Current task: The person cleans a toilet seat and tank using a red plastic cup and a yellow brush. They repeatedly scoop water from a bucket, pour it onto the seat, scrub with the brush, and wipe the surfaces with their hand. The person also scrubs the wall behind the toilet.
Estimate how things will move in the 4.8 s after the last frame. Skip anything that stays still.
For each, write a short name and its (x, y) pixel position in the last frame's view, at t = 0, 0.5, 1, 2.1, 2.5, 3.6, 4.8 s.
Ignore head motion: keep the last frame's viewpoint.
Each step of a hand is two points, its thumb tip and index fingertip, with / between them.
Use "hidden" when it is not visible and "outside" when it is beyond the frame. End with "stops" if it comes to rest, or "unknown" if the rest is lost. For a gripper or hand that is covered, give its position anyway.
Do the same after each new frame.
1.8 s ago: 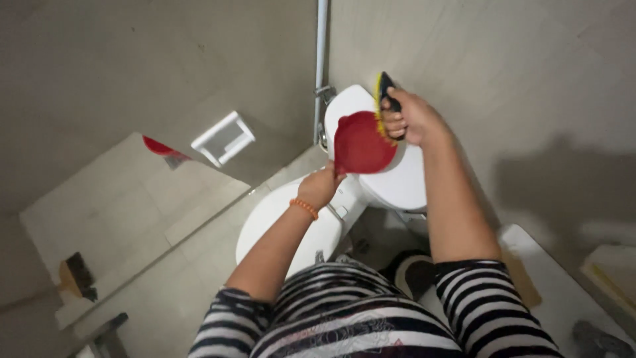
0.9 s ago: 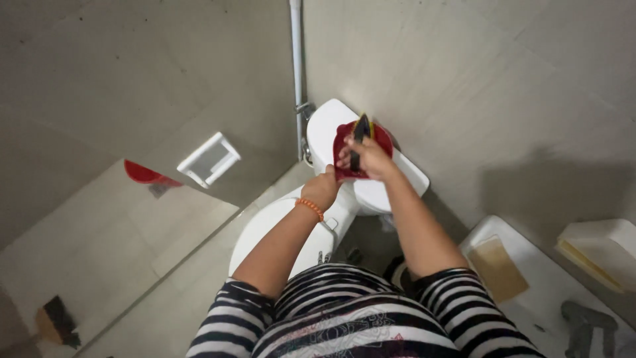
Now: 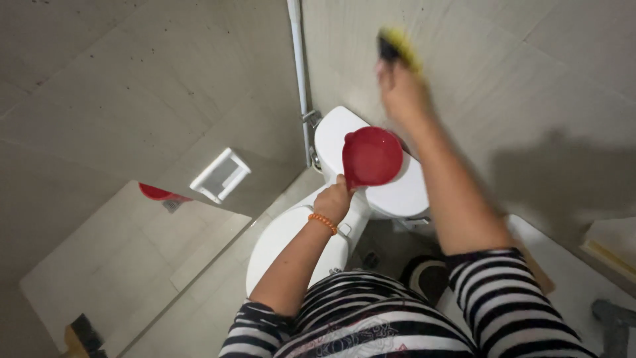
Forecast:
yellow and black scrub brush: (399, 55) (394, 111) (460, 88) (370, 154) (366, 151) outside (395, 101)
right hand: (382, 63)/(390, 77) (388, 109)/(392, 126) (442, 104)/(443, 124) (362, 131)/(359, 143) (356, 147)/(352, 152) outside/(408, 4) (389, 102)/(393, 120)

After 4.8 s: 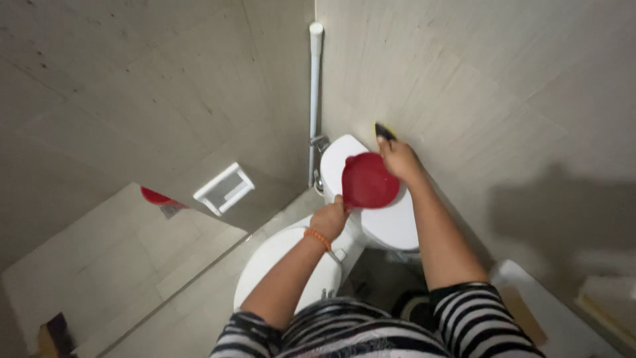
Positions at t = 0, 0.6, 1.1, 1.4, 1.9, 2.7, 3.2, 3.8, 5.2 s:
red plastic water dipper: (371, 181) (395, 207) (386, 214) (382, 209) (393, 208) (415, 230) (421, 258) (461, 279) (472, 251)
yellow and black scrub brush: (387, 137) (384, 196) (422, 116) (552, 85) (444, 143) (419, 192) (394, 219) (437, 200) (485, 190)
left hand: (350, 210)/(338, 204) (364, 228)/(350, 221) (359, 228)/(346, 222) (356, 227)/(343, 221) (362, 227)/(349, 221) (377, 238)/(366, 230) (369, 253)/(356, 245) (388, 249)/(375, 239) (396, 247)/(379, 240)
right hand: (381, 138)/(385, 155) (375, 186)/(371, 197) (411, 136)/(417, 134) (488, 70)/(492, 75) (434, 148)/(445, 159) (410, 195)/(415, 207) (386, 219)/(386, 229) (432, 206)/(434, 215) (465, 191)/(471, 205)

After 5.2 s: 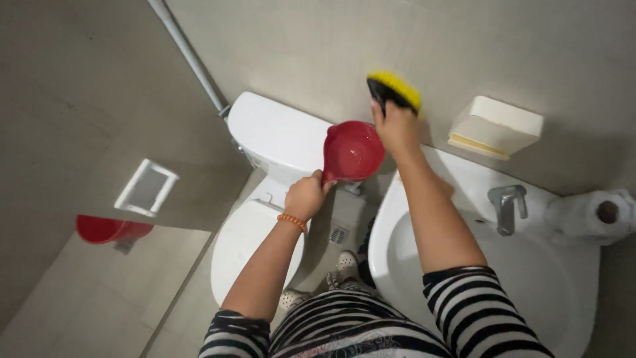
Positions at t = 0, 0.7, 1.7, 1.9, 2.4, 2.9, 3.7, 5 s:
red plastic water dipper: (354, 151) (341, 154) (295, 187) (295, 187) (295, 187) (295, 187) (292, 184) (276, 187)
yellow and black scrub brush: (394, 93) (376, 101) (345, 149) (337, 150) (323, 151) (335, 147) (302, 163) outside
left hand: (335, 182)/(319, 182) (325, 181)/(311, 182) (327, 180)/(318, 152) (326, 174)/(311, 148) (304, 156)/(303, 137) (313, 157)/(285, 137) (284, 173)/(284, 179) (278, 168)/(278, 172)
right hand: (375, 101)/(388, 114) (366, 103)/(381, 115) (348, 143)/(342, 135) (346, 140)/(340, 128) (340, 168)/(345, 151) (331, 161)/(341, 139) (305, 177)/(310, 161) outside

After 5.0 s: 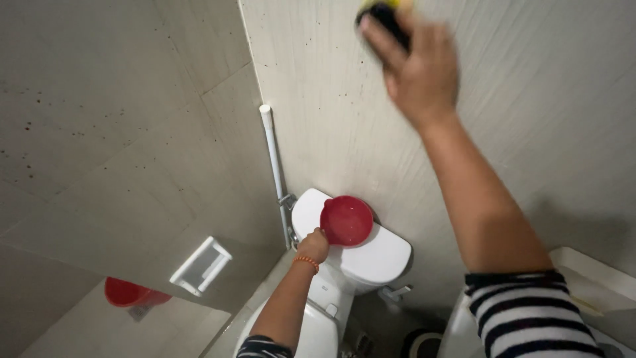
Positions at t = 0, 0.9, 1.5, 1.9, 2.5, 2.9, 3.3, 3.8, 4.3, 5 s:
red plastic water dipper: (347, 221) (342, 216) (336, 218) (337, 216) (338, 217) (335, 218) (330, 216) (334, 213) (333, 216) (325, 215)
yellow and black scrub brush: (389, 25) (341, 89) (374, 71) (403, 67) (360, 66) (334, 154) (335, 229) (330, 217) (336, 174) (349, 83)
left hand: (322, 232)/(319, 237) (323, 230)/(321, 236) (320, 235)/(317, 241) (321, 236)/(319, 242) (321, 237)/(319, 243) (321, 239)/(318, 244) (317, 240)/(314, 244) (320, 241)/(317, 246) (317, 241)/(314, 246) (315, 244)/(312, 247)
right hand: (386, 68)/(357, 47) (354, 110)/(319, 95) (385, 104)/(357, 83) (402, 96)/(381, 64) (365, 87)/(339, 64) (345, 170)/(321, 149) (334, 239)/(334, 221) (329, 229)/(332, 210) unknown

